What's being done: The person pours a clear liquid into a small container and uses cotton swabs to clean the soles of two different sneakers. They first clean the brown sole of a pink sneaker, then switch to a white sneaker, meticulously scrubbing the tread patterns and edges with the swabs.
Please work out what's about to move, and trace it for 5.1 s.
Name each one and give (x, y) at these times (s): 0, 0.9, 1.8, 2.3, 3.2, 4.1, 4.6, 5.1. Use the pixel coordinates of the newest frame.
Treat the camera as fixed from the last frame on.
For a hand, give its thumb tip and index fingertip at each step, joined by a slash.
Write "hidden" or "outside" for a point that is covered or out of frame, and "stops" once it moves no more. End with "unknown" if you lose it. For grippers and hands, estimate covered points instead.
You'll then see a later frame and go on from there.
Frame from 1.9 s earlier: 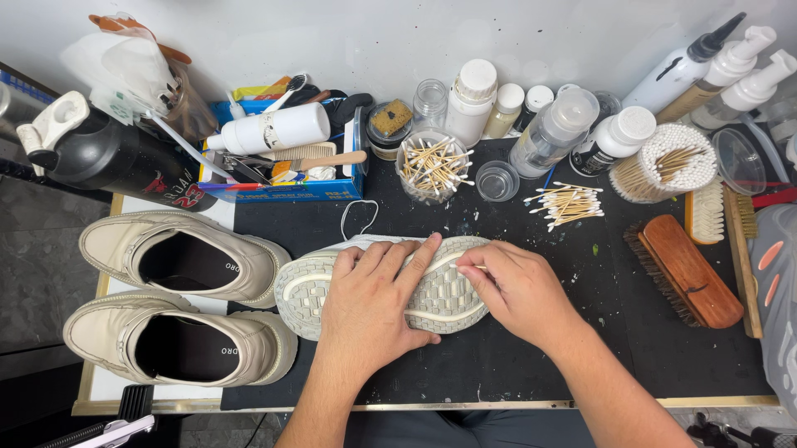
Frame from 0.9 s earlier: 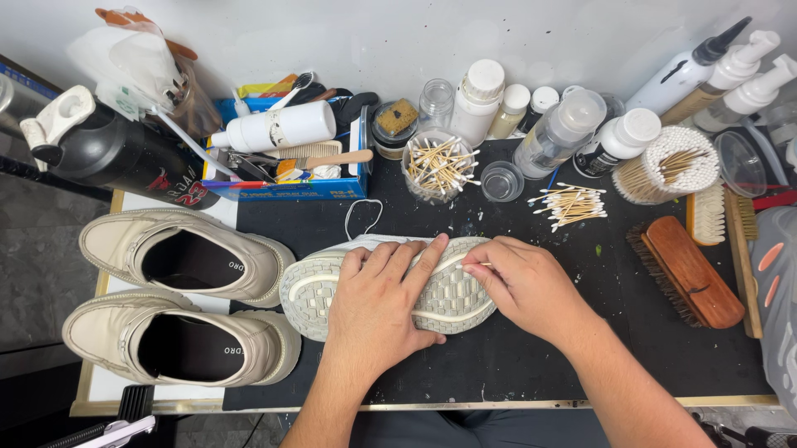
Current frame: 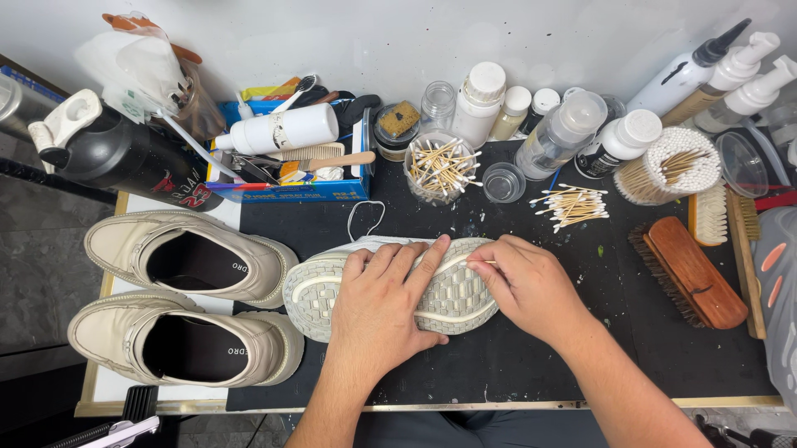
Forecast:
white sneaker with grey tread: (391, 289) (388, 290) (387, 290) (387, 289) (416, 288) (400, 284) stops
wooden cotton swab: (486, 261) (472, 268) (471, 261) (474, 260) (526, 272) (478, 268) (477, 269) (482, 274)
left hand: (442, 350)/(444, 235) (442, 351)/(434, 236) (441, 349)/(432, 236) (439, 349)/(431, 236) (437, 352)/(464, 249) (422, 340)/(428, 250) stops
right hand: (476, 269)/(479, 263) (462, 277)/(466, 272) (460, 271)/(470, 265) (462, 270)/(469, 264) (516, 285)/(529, 266) (469, 274)/(471, 268) (470, 275)/(471, 268) (470, 277)/(479, 275)

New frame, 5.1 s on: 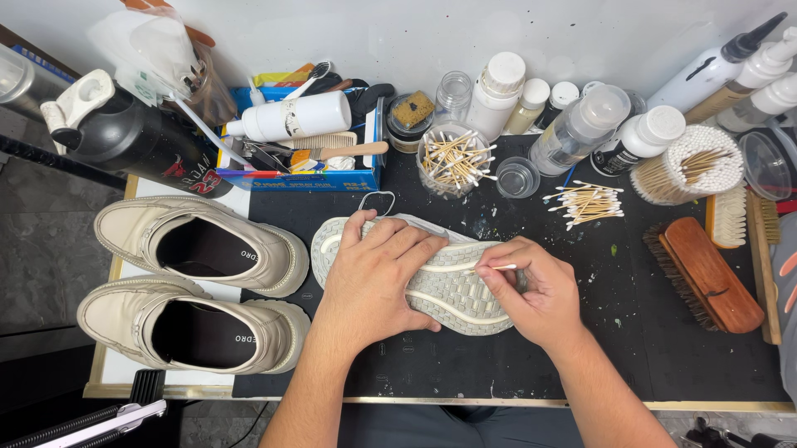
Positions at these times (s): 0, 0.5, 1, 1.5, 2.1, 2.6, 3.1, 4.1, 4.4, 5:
white sneaker with grey tread: (415, 276) (415, 276) (414, 276) (416, 277) (419, 277) (414, 287) (413, 287) (421, 288) (426, 287) (429, 285)
wooden cotton swab: (496, 268) (481, 267) (477, 276) (480, 259) (517, 243) (483, 274) (478, 282) (523, 250) (532, 242) hidden
left hand: (434, 335)/(443, 242) (433, 335)/(442, 242) (434, 336)/(443, 243) (434, 337)/(445, 242) (435, 337)/(443, 243) (442, 349)/(438, 250) stops
right hand: (483, 270)/(493, 269) (474, 274)/(477, 267) (468, 281)/(473, 273) (473, 271)/(476, 264) (510, 251)/(518, 232) (473, 278)/(482, 272) (471, 278)/(488, 281) (526, 253)/(537, 246) (545, 244)/(549, 238) (506, 163)/(517, 140)

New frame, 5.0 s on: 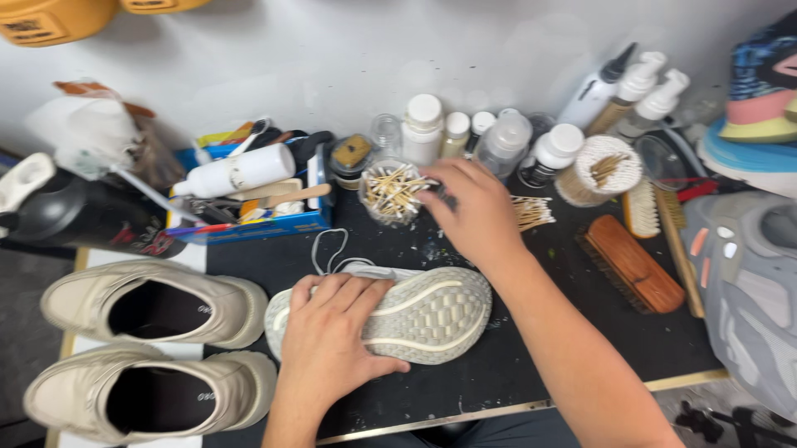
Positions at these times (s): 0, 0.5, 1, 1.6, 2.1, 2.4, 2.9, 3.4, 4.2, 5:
wooden cotton swab: hidden hidden (529, 245) (463, 204) (516, 258) (510, 301) (506, 297) (505, 298) (477, 208) (506, 311)
right hand: (429, 196)/(435, 176) (525, 240)/(523, 228) (516, 246)/(520, 239) (463, 207)/(465, 204) (511, 260)/(512, 259) (504, 302)/(514, 302) (502, 295)/(513, 301) (501, 297)/(512, 302) (467, 211)/(479, 208) (495, 309)/(510, 312)

